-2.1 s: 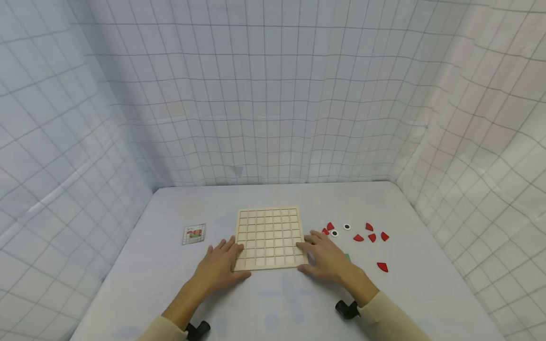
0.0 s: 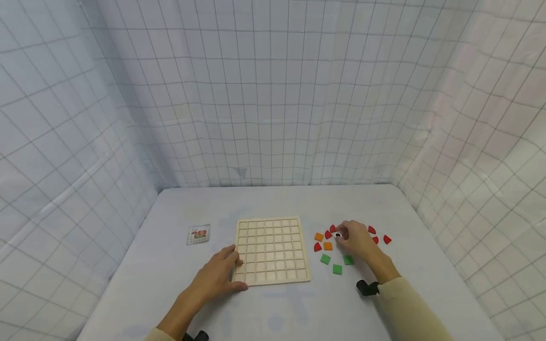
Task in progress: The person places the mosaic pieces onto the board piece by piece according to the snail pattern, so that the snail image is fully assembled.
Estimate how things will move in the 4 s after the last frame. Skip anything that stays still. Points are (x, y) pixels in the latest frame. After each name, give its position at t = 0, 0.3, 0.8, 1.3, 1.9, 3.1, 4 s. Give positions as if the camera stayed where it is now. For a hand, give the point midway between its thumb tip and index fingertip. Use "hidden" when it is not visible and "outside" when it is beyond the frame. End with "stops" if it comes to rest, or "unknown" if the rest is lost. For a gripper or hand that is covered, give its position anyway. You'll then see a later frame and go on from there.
black and white eye piece: (338, 235) (334, 231) (315, 227) (294, 228) (266, 231) (254, 231) (252, 230)
right hand: (327, 235) (323, 232) (305, 230) (284, 230) (255, 233) (245, 231) (244, 230)

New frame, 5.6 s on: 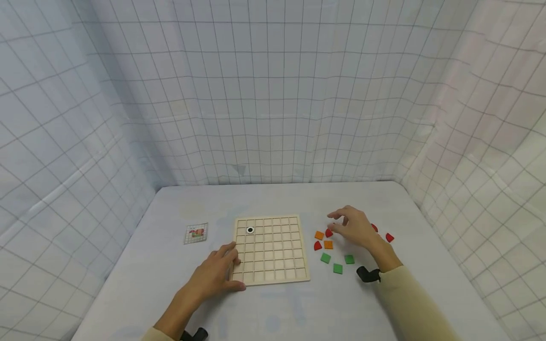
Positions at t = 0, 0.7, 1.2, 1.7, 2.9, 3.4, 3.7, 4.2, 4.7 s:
black and white eye piece: (351, 227) (351, 227) (349, 227) (343, 224) (265, 230) (261, 229) stops
right hand: (320, 223) (340, 228) (338, 229) (332, 225) (255, 232) (253, 230) (251, 230) (251, 230) (263, 225)

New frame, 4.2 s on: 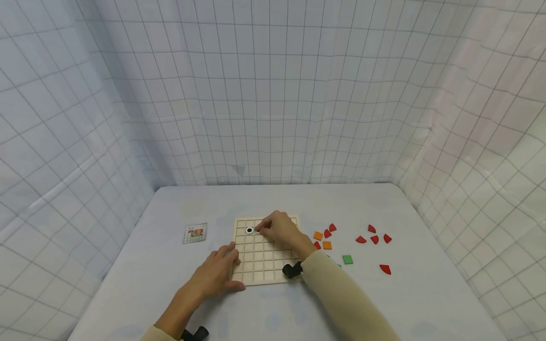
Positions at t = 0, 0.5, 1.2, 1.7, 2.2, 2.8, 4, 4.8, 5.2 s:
red quarter-circle piece: (327, 233) (327, 233) (327, 233) (327, 233) (327, 231) (325, 233) (276, 230) (251, 236) (249, 238)
right hand: (250, 230) (262, 225) (310, 227) (316, 232) (317, 234) (317, 231) (267, 228) (243, 233) (241, 235)

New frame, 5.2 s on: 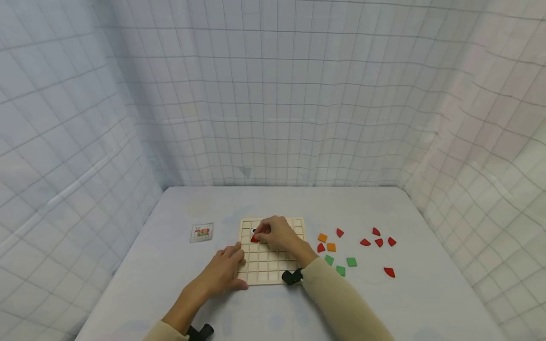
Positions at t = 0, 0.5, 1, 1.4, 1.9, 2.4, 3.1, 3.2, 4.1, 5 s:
right hand: (247, 236) (246, 236) (246, 238) (246, 238) (249, 237) (258, 237) (287, 237) (291, 237) (309, 246) (313, 248)

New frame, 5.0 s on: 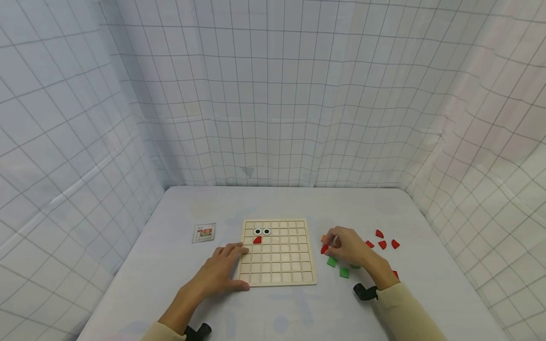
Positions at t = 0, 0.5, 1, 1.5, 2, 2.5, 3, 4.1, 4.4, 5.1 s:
red quarter-circle piece: (324, 248) (323, 246) (318, 240) (309, 241) (297, 238) (280, 237) (268, 238) stops
right hand: (316, 250) (315, 246) (311, 241) (300, 242) (286, 238) (270, 233) (259, 235) (257, 240) (257, 241) (271, 241)

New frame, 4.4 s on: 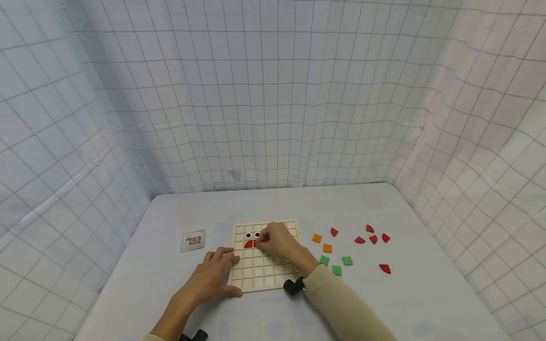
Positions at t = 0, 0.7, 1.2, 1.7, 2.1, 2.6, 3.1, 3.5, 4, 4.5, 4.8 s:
green square piece: (324, 260) (324, 260) (324, 260) (324, 260) (324, 260) (323, 260) (323, 259) (320, 257) (311, 254) (299, 251) (291, 253)
right hand: (248, 246) (262, 245) (290, 250) (311, 260) (312, 263) (313, 263) (313, 262) (309, 259) (301, 256) (289, 255) (281, 256)

